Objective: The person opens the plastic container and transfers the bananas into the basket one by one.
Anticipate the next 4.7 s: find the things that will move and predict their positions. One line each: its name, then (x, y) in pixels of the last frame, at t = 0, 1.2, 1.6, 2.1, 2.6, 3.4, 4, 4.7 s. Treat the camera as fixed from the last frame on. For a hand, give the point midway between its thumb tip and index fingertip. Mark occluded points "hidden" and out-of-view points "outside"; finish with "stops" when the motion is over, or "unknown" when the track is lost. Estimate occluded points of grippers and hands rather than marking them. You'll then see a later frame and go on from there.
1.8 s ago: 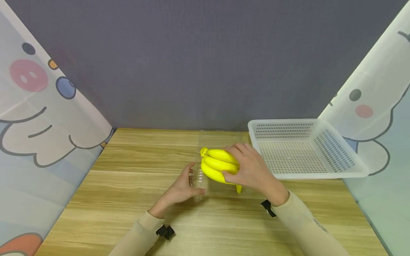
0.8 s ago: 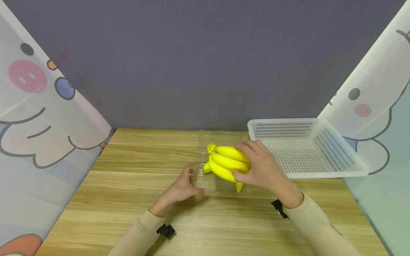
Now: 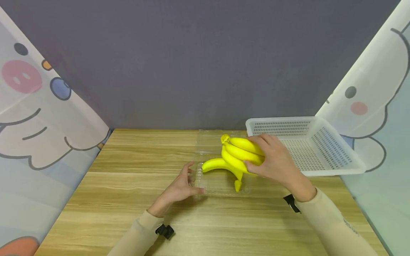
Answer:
bunch of three yellow bananas: (245, 155) (263, 145) (268, 142) (274, 141) (282, 141) (295, 141) (306, 143) (311, 149)
right hand: (249, 152) (268, 141) (272, 139) (278, 138) (286, 135) (300, 135) (310, 138) (316, 143)

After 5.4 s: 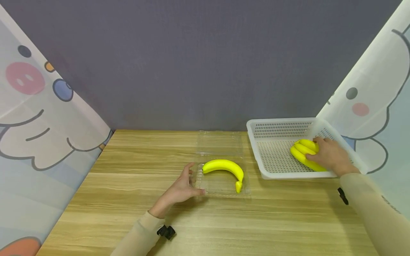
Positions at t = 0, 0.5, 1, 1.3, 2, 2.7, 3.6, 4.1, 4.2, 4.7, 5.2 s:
right hand: (316, 150) (319, 150) (319, 144) (316, 142) (305, 139) (293, 141) (274, 141) (266, 140) (264, 140) (254, 140) (239, 142)

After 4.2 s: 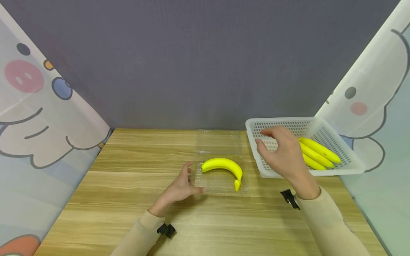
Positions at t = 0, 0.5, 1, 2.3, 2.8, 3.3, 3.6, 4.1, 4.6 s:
single yellow banana: (225, 164) (225, 164) (225, 164) (225, 164) (225, 164) (225, 164) (225, 164) (222, 168) (221, 172)
right hand: (263, 138) (252, 139) (238, 141) (220, 152) (217, 158) (216, 162) (217, 164) (212, 169) (209, 176)

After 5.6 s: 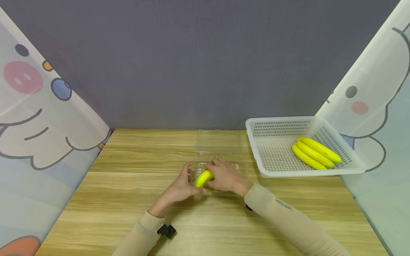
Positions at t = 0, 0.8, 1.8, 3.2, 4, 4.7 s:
single yellow banana: (220, 175) (220, 174) (221, 170) (222, 159) (229, 151) (238, 146)
right hand: (205, 181) (205, 179) (206, 172) (211, 160) (219, 151) (227, 146)

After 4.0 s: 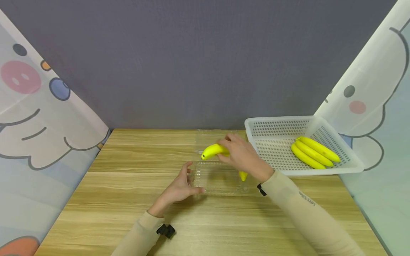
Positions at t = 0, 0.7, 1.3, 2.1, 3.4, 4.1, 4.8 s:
single yellow banana: (228, 151) (237, 146) (246, 141) (262, 131) (284, 131) (288, 136) (286, 144)
right hand: (218, 150) (226, 145) (235, 140) (254, 130) (279, 130) (284, 134) (281, 144)

